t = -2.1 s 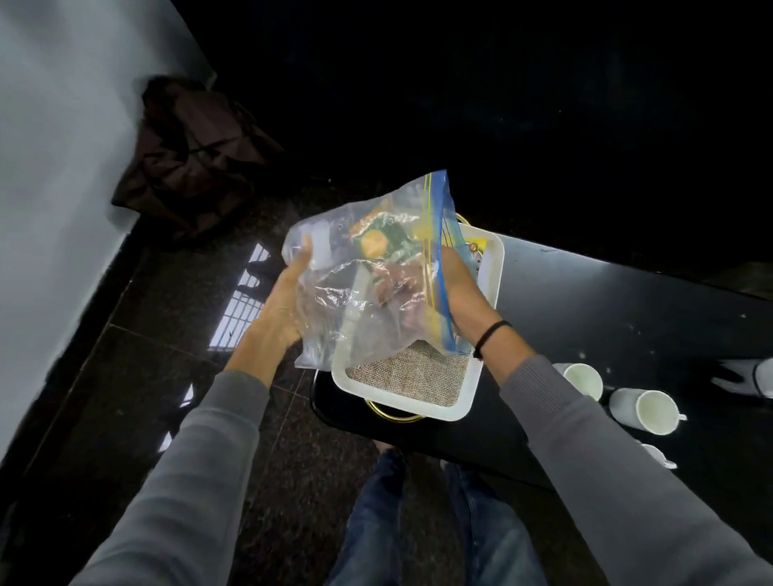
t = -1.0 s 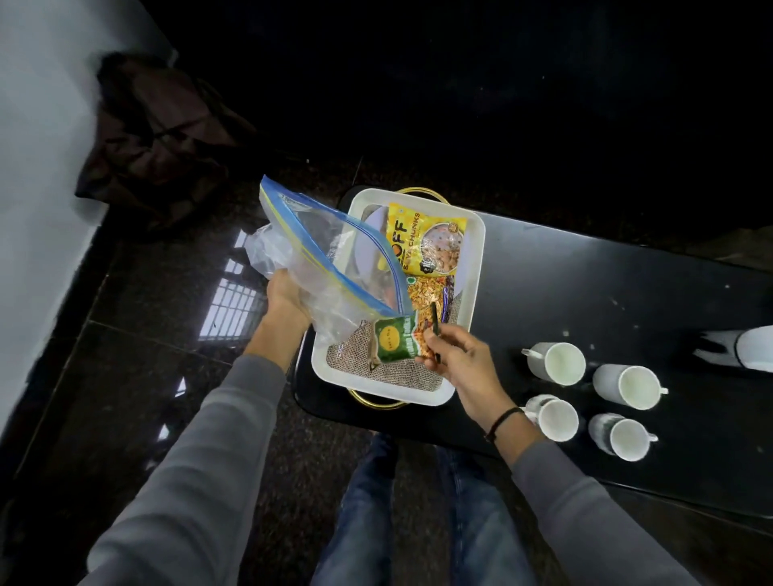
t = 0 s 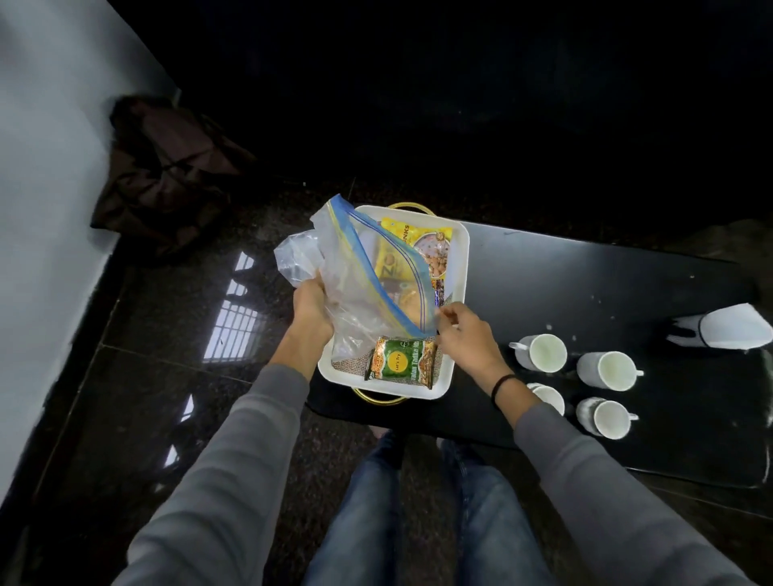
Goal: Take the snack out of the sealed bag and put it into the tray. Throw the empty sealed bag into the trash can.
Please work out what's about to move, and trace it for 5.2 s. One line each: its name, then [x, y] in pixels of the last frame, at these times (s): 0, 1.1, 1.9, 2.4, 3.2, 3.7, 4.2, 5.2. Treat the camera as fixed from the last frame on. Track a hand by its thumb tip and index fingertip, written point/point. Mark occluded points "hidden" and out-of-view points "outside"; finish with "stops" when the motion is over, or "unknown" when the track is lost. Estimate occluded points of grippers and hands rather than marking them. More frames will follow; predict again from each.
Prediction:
clear zip bag with blue seal: [362, 275] [578, 266] [675, 340] [660, 353] outside outside outside [762, 394]
left hand: [331, 280]/[339, 272] [574, 290]/[587, 294] outside/[747, 212] [655, 262]/[647, 272] outside outside outside [758, 392]/[751, 371]
right hand: [435, 312]/[433, 320] [569, 301]/[593, 234] [700, 297]/[669, 300] outside/[723, 293] outside outside outside outside/[766, 407]

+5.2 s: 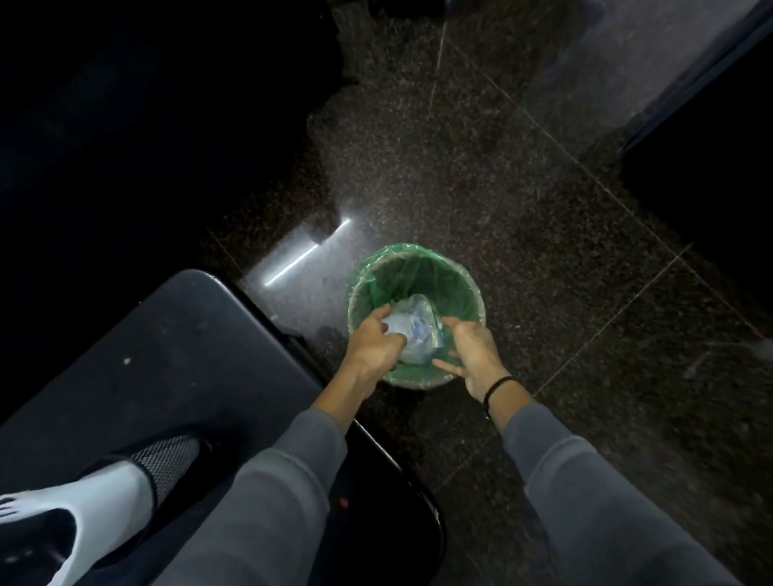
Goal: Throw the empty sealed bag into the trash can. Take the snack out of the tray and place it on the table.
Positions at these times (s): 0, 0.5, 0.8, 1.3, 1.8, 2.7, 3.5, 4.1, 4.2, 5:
clear zip bag with blue seal: [413, 329] [379, 353] hidden hidden hidden hidden hidden hidden hidden hidden
left hand: [400, 338]/[388, 307] [374, 382]/[372, 351] [165, 566]/[174, 576] outside outside outside outside outside outside outside
right hand: [443, 320]/[440, 323] [397, 362]/[385, 370] [215, 489]/[199, 502] outside outside outside outside outside outside outside

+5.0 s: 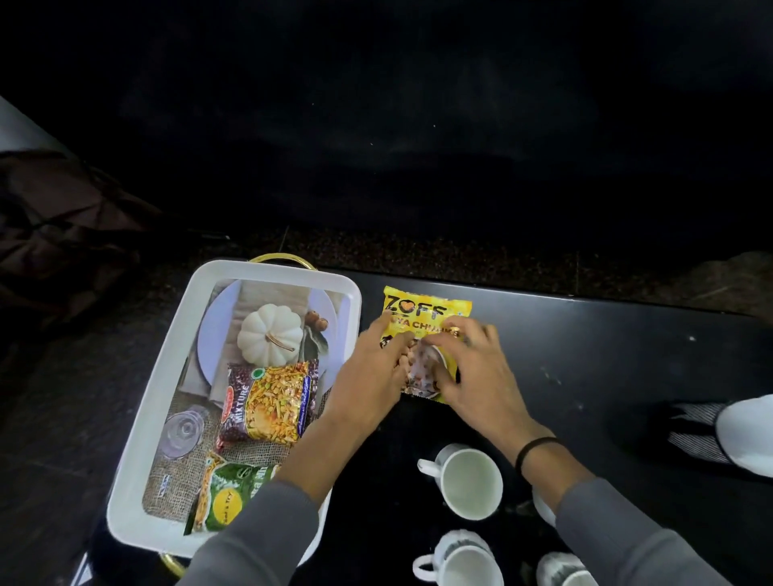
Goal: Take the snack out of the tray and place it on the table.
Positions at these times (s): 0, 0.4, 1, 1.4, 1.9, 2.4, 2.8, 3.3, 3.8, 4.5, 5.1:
yellow Zoff soya chunks packet: [423, 338] [413, 335] [384, 342] [384, 342] [384, 342] [384, 342] [384, 342] [425, 344] [423, 344] stops
brown Mixture snack packet: [269, 402] [269, 402] [274, 406] [268, 396] [260, 364] [326, 357] [447, 345] [505, 354] [503, 351] [510, 347] [510, 347]
left hand: [400, 361]/[411, 326] [389, 365]/[395, 332] [240, 377]/[213, 384] [233, 368]/[235, 398] [248, 353]/[236, 326] [291, 319]/[305, 327] [428, 331]/[424, 326] [448, 383]/[443, 334] [449, 376]/[437, 328] [293, 403]/[284, 369] [210, 461]/[214, 457]
right hand: [434, 363]/[425, 339] [423, 364]/[417, 348] [275, 385]/[301, 343] [280, 369]/[303, 340] [267, 375]/[287, 345] [314, 349]/[325, 349] [452, 344]/[451, 336] [513, 356]/[533, 323] [504, 361]/[514, 332] [319, 402]/[318, 389] [221, 525]/[245, 451]

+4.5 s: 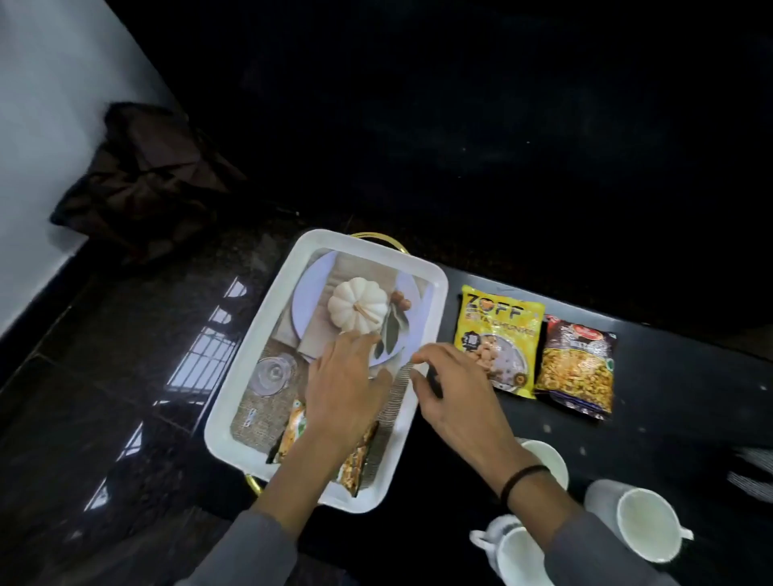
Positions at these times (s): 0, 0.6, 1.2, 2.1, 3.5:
green snack packet: [324, 447] [316, 444] [326, 374] [610, 388] [677, 392]
left hand: [385, 366]/[377, 335] [300, 403]/[297, 401] [318, 376]/[317, 347] [598, 367]/[591, 369] [605, 382]/[609, 381]
right hand: [413, 369]/[411, 358] [306, 459]/[327, 402] [330, 410]/[344, 373] [604, 382]/[595, 377] [658, 396]/[683, 382]

